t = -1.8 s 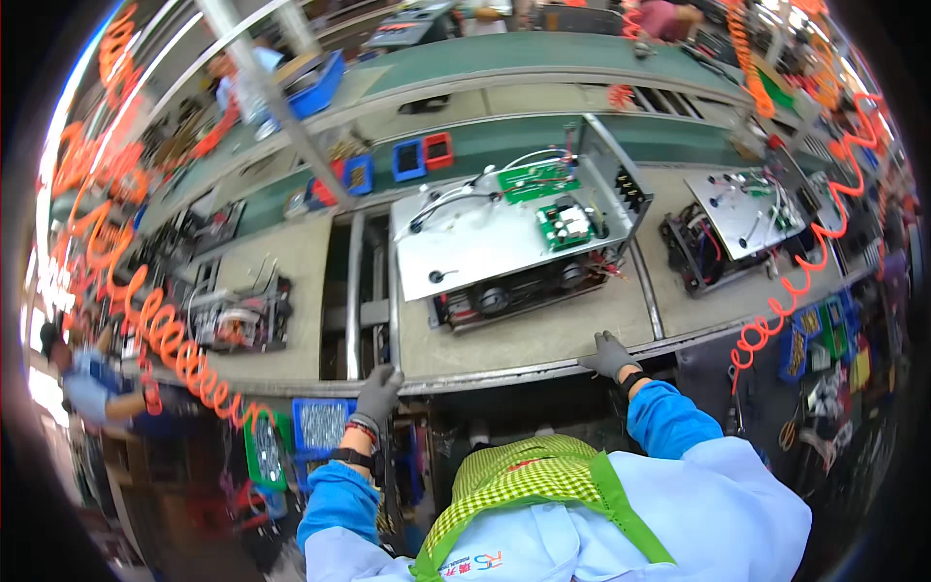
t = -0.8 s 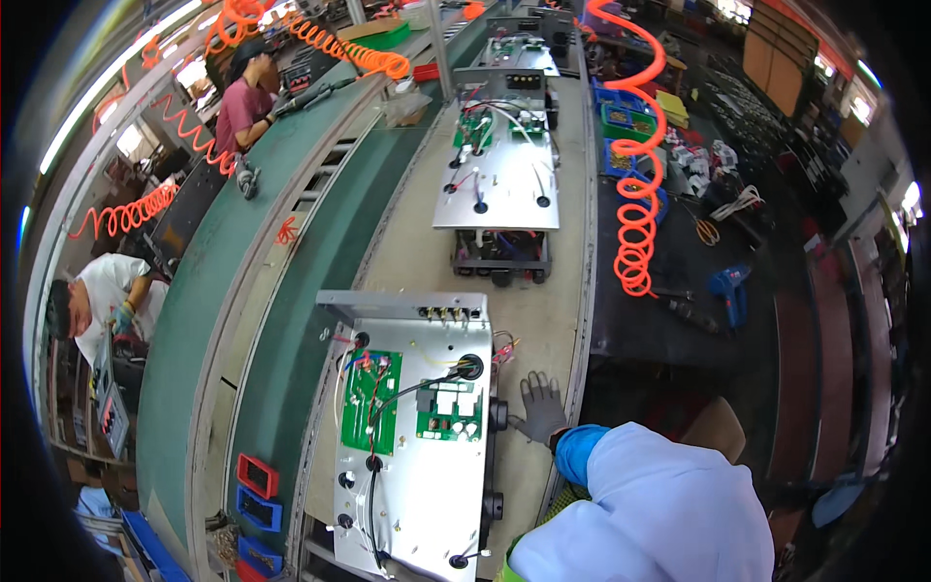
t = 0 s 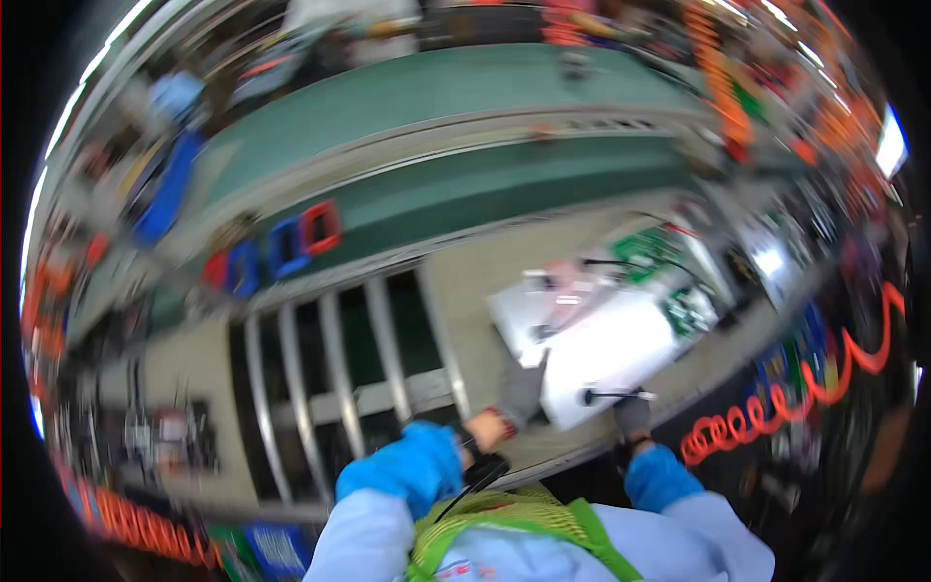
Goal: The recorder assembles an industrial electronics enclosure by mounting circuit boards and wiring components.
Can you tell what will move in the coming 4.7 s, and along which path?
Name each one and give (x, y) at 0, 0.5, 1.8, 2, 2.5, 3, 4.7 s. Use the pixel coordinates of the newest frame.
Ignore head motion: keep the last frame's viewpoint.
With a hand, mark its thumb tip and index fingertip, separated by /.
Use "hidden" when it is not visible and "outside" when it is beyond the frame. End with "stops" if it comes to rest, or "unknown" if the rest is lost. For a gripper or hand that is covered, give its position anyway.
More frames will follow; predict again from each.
enclosure with silver top plate and circuit boards: (614, 320) (649, 292) stops
beige pallet board: (582, 342) (553, 353) (553, 353) hidden hidden hidden hidden
open black chassis with wiring: (160, 436) (160, 441) (284, 458) (315, 445) (327, 461) stops
beige pallet board: (182, 400) (196, 423) (351, 389) stops
gray cable with white connector: hidden hidden (257, 444) (257, 444) (292, 445) (350, 489) hidden
left hand: (548, 373)/(535, 346) (263, 441)/(251, 438) (261, 461)/(234, 448) (303, 431)/(249, 406) (309, 468)/(290, 446) (402, 512)/(403, 499) outside
right hand: (612, 393)/(620, 384) (544, 468)/(548, 455) (424, 434)/(424, 393) (453, 417)/(452, 388) (450, 475)/(458, 436) (457, 480)/(465, 467) outside

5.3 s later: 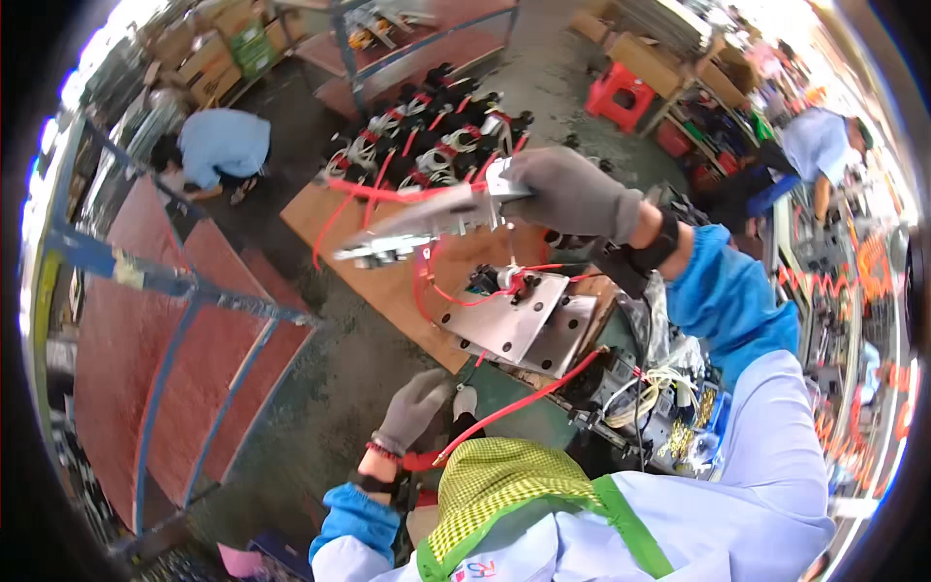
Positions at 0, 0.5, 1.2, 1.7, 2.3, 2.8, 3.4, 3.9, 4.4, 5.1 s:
open black chassis with wiring: (728, 559) (728, 559) (728, 559) (728, 559) (728, 559) (728, 559) (728, 559) (773, 513) stops
silver plate with green circuit boards: (429, 221) (834, 447) outside outside outside outside (720, 577) (715, 573) outside (744, 573)
left hand: (438, 396)/(437, 379) (674, 399)/(674, 337) (720, 552)/(711, 550) (718, 561)/(701, 564) outside (729, 578)/(724, 578) (741, 556)/(736, 552) (772, 522)/(766, 521) (746, 531)/(733, 535) (753, 525)/(749, 526)
right hand: (509, 209)/(503, 196) (847, 495)/(854, 456) outside outside outside outside outside outside outside outside

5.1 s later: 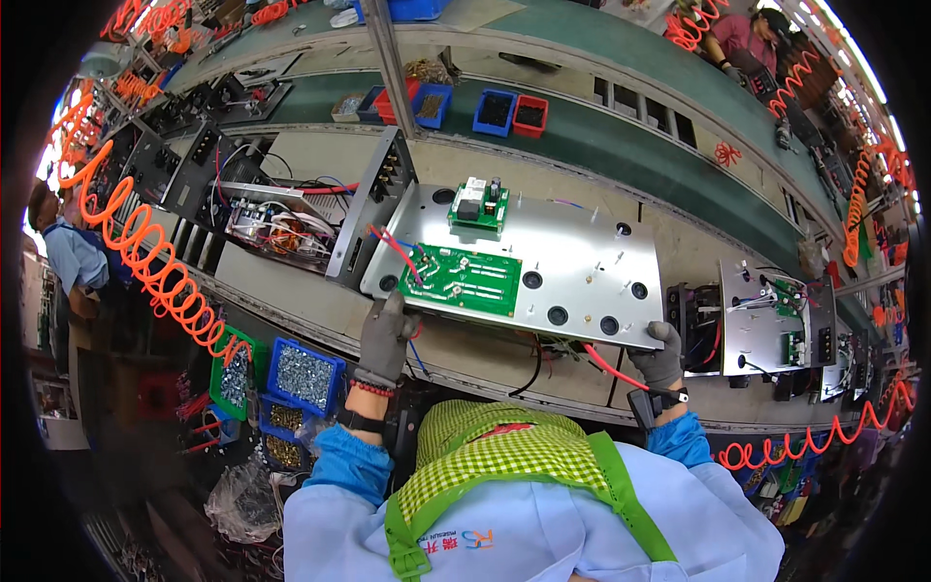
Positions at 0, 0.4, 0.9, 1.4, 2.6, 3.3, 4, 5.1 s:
open black chassis with wiring: (375, 218) (375, 218) (355, 214) (371, 225) stops
silver plate with green circuit boards: (516, 265) (508, 260) (489, 253) (474, 264) stops
gray cable with white connector: hidden hidden hidden hidden (254, 502) (185, 432) (301, 350) (406, 316)
left hand: (396, 291)/(397, 307) (361, 304)/(345, 293) (365, 283)/(346, 264) (362, 319)/(347, 292) (255, 528)/(243, 510) (184, 477)/(159, 430) (271, 347)/(278, 333) (394, 280)/(401, 270)
right hand: (653, 327)/(633, 306) (635, 321)/(622, 303) (625, 303)/(607, 294) (654, 294)/(638, 297) (273, 497)/(271, 480) (212, 451)/(214, 435) (395, 399)/(385, 372) (397, 266)/(390, 255)

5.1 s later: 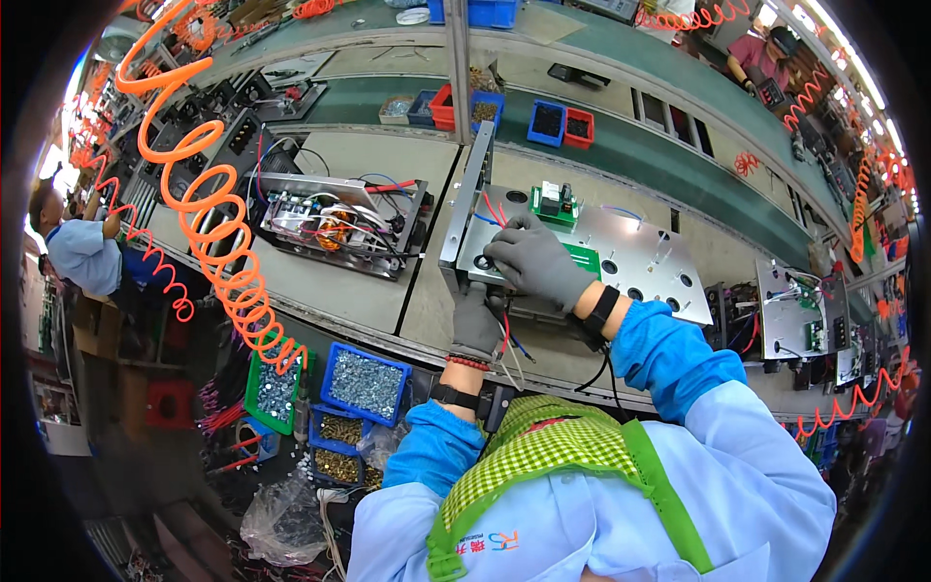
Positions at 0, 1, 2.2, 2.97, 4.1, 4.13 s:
gray cable with white connector: (498, 313) (493, 303) (489, 286) hidden (486, 270) (487, 270)
left hand: (478, 278)/(485, 268) (496, 276)/(502, 268) (497, 281)/(504, 278) (491, 277)/(498, 272) (489, 288)/(491, 282) (488, 285)/(491, 280)

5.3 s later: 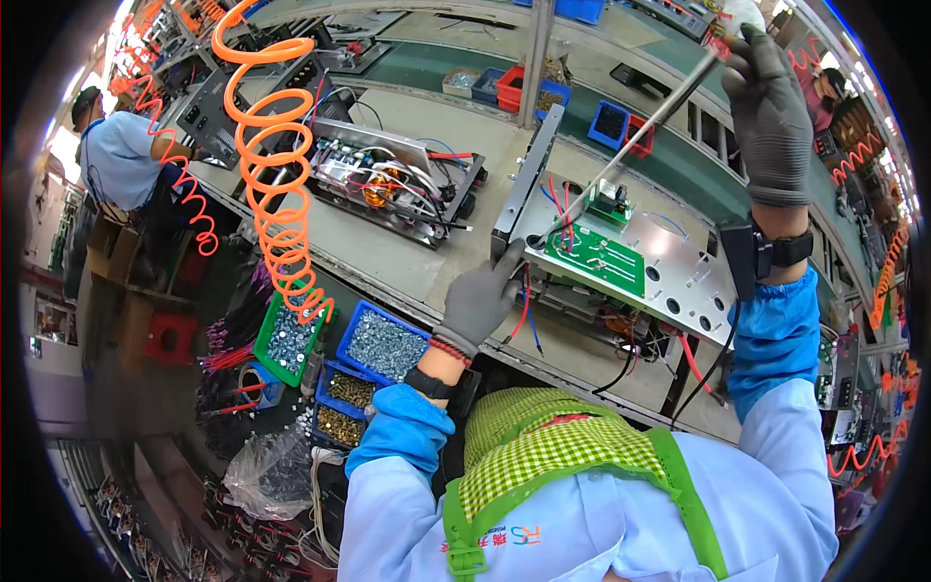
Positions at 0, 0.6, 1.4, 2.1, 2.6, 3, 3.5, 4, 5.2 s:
silver plate with green circuit boards: (637, 259) (637, 259) (637, 259) (637, 259) (637, 259) (637, 259) (637, 259) (639, 259) (653, 272)
gray cable with white connector: (640, 134) (572, 202) stops
thin red wire: (522, 308) (546, 335) (551, 271) (553, 217) (529, 223) (546, 226) (536, 224) stops
thin blue wire: (534, 330) hidden hidden hidden (531, 250) (546, 211) (542, 228) hidden hidden
left hand: (512, 286)/(514, 244) (539, 324)/(558, 307) (532, 270)/(529, 273) (532, 288)/(529, 283) (535, 258)/(532, 258) (529, 273)/(515, 274) (510, 250)/(504, 235) (528, 257)/(514, 227) (639, 324)/(643, 329)
right hand: (731, 37)/(720, 2) (551, 238)/(543, 230) (551, 241)/(541, 231) (567, 187)/(558, 190) (542, 247)/(539, 229) (555, 205)/(548, 203) (742, 317)/(756, 312) (725, 316)/(713, 332) (649, 352)/(647, 346)

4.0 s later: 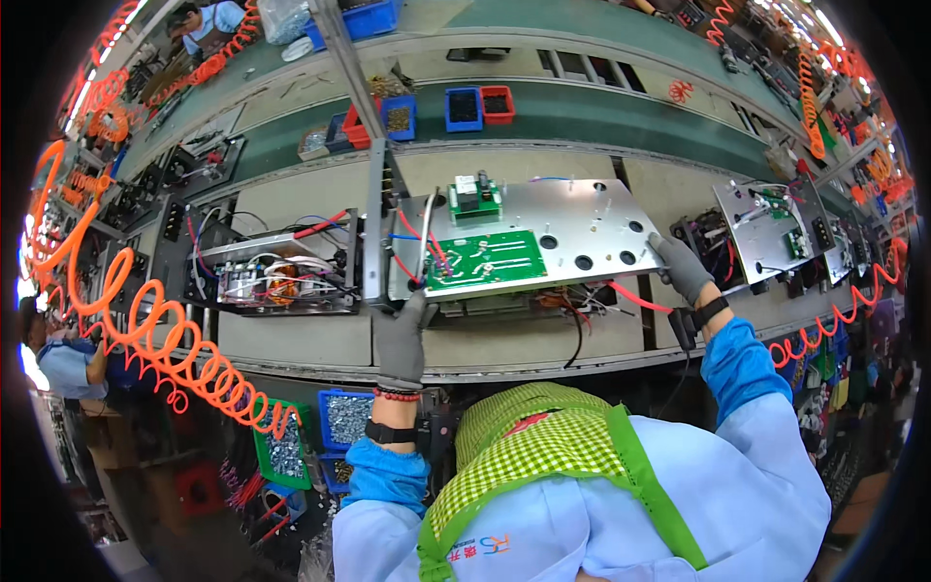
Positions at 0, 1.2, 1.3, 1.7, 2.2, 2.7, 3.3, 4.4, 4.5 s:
silver plate with green circuit boards: (527, 236) (550, 240) stops
thin white wires with connector: hidden (583, 302) (583, 302) (555, 361) (569, 368) (546, 330) (546, 322) (490, 246) (488, 237)
left hand: (418, 294)/(395, 271) (570, 288)/(577, 289) (571, 290)/(577, 291) (565, 353)/(570, 358) (571, 397)/(549, 382) (535, 237)/(544, 228) (549, 244)/(551, 236) (443, 252)/(421, 228) (427, 242)/(400, 214)
right hand: (651, 236)/(648, 257) (592, 308)/(589, 302) (592, 309)/(589, 304) (595, 336)/(592, 305) (568, 389)/(558, 372) (535, 304)/(531, 305) (534, 304)/(534, 295) (550, 312)/(559, 312) (549, 314)/(558, 317)

